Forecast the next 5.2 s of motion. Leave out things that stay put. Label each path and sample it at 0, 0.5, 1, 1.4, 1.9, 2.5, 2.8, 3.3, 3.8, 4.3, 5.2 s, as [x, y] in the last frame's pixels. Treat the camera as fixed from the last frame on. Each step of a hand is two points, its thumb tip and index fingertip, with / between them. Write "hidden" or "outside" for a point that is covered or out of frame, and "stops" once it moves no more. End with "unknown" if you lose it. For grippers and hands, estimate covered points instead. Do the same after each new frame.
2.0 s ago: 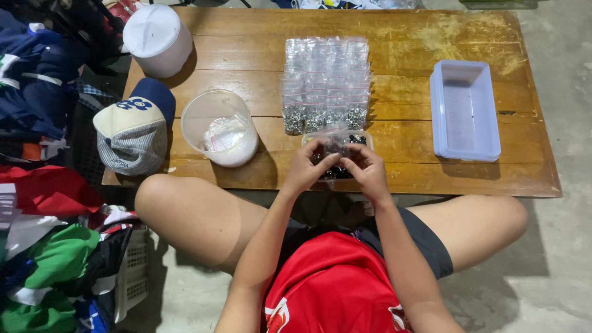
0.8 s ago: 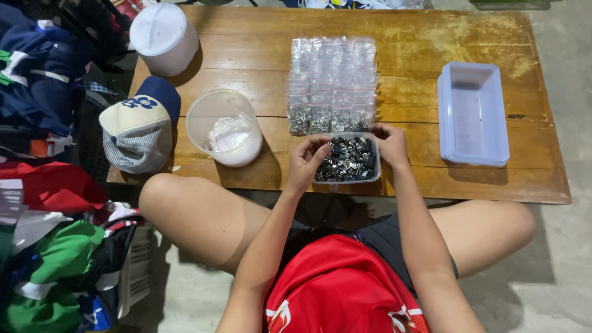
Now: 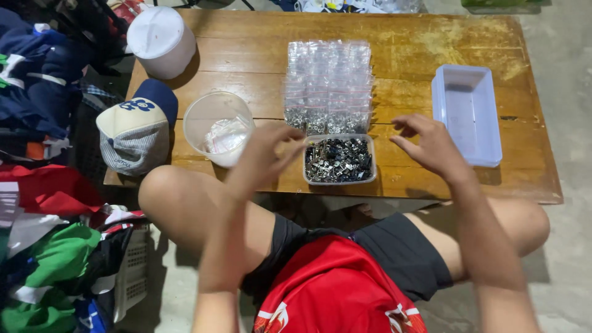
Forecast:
round clear plastic tub: [219, 128] [222, 129] [255, 106] [244, 112] [239, 110] [211, 105] [221, 125] stops
left hand: [306, 146]/[305, 138] [242, 140]/[236, 124] [279, 132]/[278, 128] [278, 138]/[264, 141] [250, 123]/[244, 121] [227, 122]/[224, 125] [238, 147]/[238, 145] [315, 153]/[300, 164] [306, 150]/[299, 158] [302, 148]/[292, 161] [236, 134]/[234, 126]
right hand: [392, 138]/[392, 123] [340, 156]/[333, 137] [364, 148]/[368, 153] [365, 148]/[371, 155] [365, 148]/[369, 154] [365, 148]/[369, 152] [364, 148]/[369, 154] [366, 147]/[371, 162] [366, 151]/[373, 165] [369, 151]/[375, 165] [379, 140]/[383, 143]

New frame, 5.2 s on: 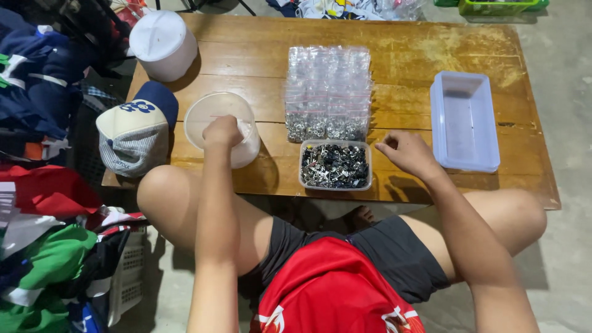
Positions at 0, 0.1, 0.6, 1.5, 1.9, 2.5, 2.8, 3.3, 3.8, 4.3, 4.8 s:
small clear zip bag: hidden hidden hidden hidden hidden [240, 115] [321, 151] [341, 154] [344, 156] [340, 151] [333, 157]
left hand: [235, 136]/[234, 129] [235, 132]/[236, 129] [230, 141]/[226, 125] [237, 135]/[221, 121] [236, 137]/[238, 133] [249, 100]/[256, 98] [328, 141]/[329, 141] [340, 162]/[337, 158] [343, 151]/[343, 156] [348, 164]/[345, 132] [344, 157]/[337, 154]
right hand: [379, 143]/[382, 147] [380, 145]/[382, 148] [379, 145]/[382, 147] [379, 143]/[381, 144] [378, 145]/[380, 146] [366, 141]/[364, 138] [358, 145]/[354, 137] [346, 162]/[346, 158] [357, 146]/[357, 153] [348, 156]/[342, 153] [345, 164]/[337, 153]

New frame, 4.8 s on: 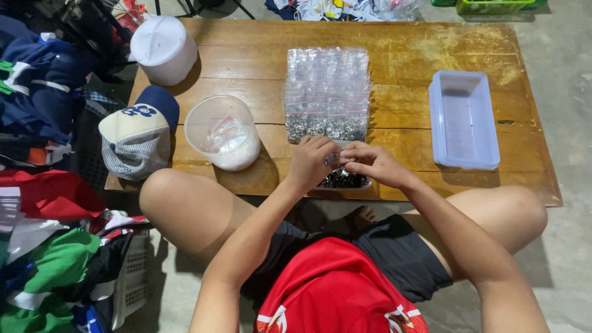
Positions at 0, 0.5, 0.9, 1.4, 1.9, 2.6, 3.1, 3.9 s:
small clear zip bag: [334, 158] [333, 157] [332, 171] [337, 162] [338, 155] [340, 150] [303, 127] [308, 130]
left hand: [344, 158]/[337, 155] [345, 163]/[342, 150] [346, 166]/[338, 166] [346, 160]/[344, 156] [352, 164]/[346, 143] [344, 166]/[343, 130] [320, 128]/[308, 107] [323, 134]/[317, 112]
right hand: [346, 165]/[337, 155] [343, 172]/[341, 162] [343, 170]/[342, 165] [347, 169]/[346, 163] [351, 158]/[347, 156] [344, 158]/[342, 154] [356, 149]/[353, 143] [351, 153]/[348, 147]

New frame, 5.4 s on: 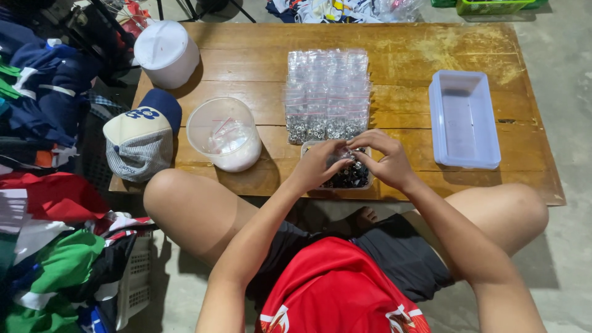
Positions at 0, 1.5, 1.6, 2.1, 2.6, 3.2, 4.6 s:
small clear zip bag: [340, 156] [294, 129] [295, 128] [300, 132] [305, 135] [343, 157] [304, 133]
left hand: [350, 163]/[349, 142] [273, 114]/[291, 102] [278, 115]/[298, 104] [286, 117]/[308, 109] [303, 121]/[312, 112] [353, 167]/[349, 140] [321, 138]/[311, 112]
right hand: [351, 153]/[348, 148] [345, 174]/[340, 172] [344, 167]/[338, 166] [329, 165]/[324, 164] [348, 153]/[345, 145] [358, 150]/[355, 141] [362, 145]/[356, 138]

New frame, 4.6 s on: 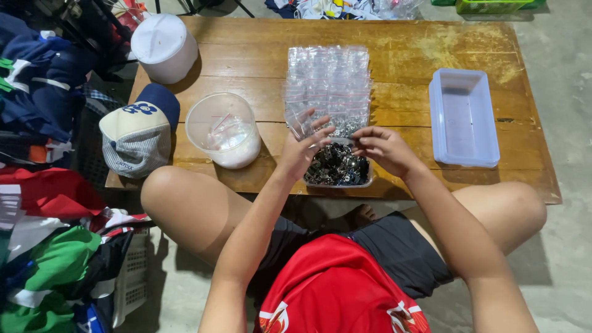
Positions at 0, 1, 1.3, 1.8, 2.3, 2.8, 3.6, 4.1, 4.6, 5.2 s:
small clear zip bag: [304, 130] [315, 139] [323, 141] [320, 140] [318, 137] [337, 147] [322, 136] [307, 129] [316, 135] [326, 138]
small dark metal clip: [353, 142] [351, 145] [347, 146] [345, 146] [345, 146] [369, 130] hidden hidden hidden hidden
left hand: [322, 134]/[312, 108] [326, 134]/[326, 121] [343, 150]/[341, 138] [338, 145]/[338, 137] [334, 141]/[334, 134] [346, 145]/[351, 139] [305, 121]/[334, 116] [329, 146]/[326, 110] [308, 123]/[323, 111] [332, 135]/[335, 122]
right hand: [362, 142]/[356, 135] [361, 143]/[355, 137] [356, 148]/[351, 141] [354, 149]/[350, 144] [356, 149]/[352, 145] [379, 124]/[373, 127] [352, 164]/[349, 154] [351, 165]/[346, 157] [359, 144]/[357, 136] [360, 145]/[358, 135]

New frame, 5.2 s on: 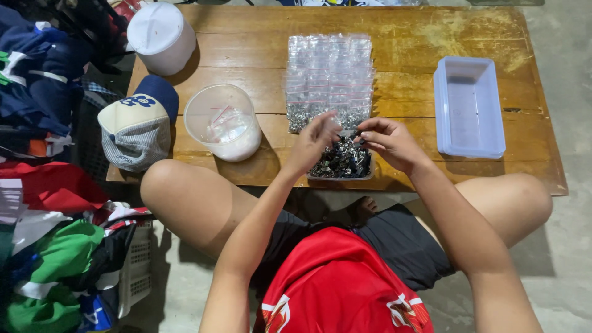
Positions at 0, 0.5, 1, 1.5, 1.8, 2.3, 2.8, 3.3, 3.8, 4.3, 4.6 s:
small clear zip bag: [327, 130] [341, 145] [342, 143] [339, 138] [319, 126] [303, 127] [304, 131] [297, 128] [305, 130] [319, 136] [332, 144]
left hand: [333, 127]/[337, 113] [354, 153]/[350, 127] [354, 152]/[352, 126] [350, 146]/[348, 123] [304, 117]/[321, 103] [325, 136]/[309, 106] [307, 128]/[310, 106] [316, 141]/[303, 108] [316, 131]/[308, 108] [331, 141]/[326, 119] [345, 151]/[335, 127]
right hand: [362, 137]/[360, 127] [356, 139]/[355, 128] [362, 136]/[358, 127] [364, 132]/[357, 125] [349, 170]/[342, 156] [348, 155]/[346, 153] [338, 168]/[330, 161] [335, 168]/[331, 157] [339, 160]/[336, 152] [351, 138]/[354, 131] [354, 138]/[357, 132]

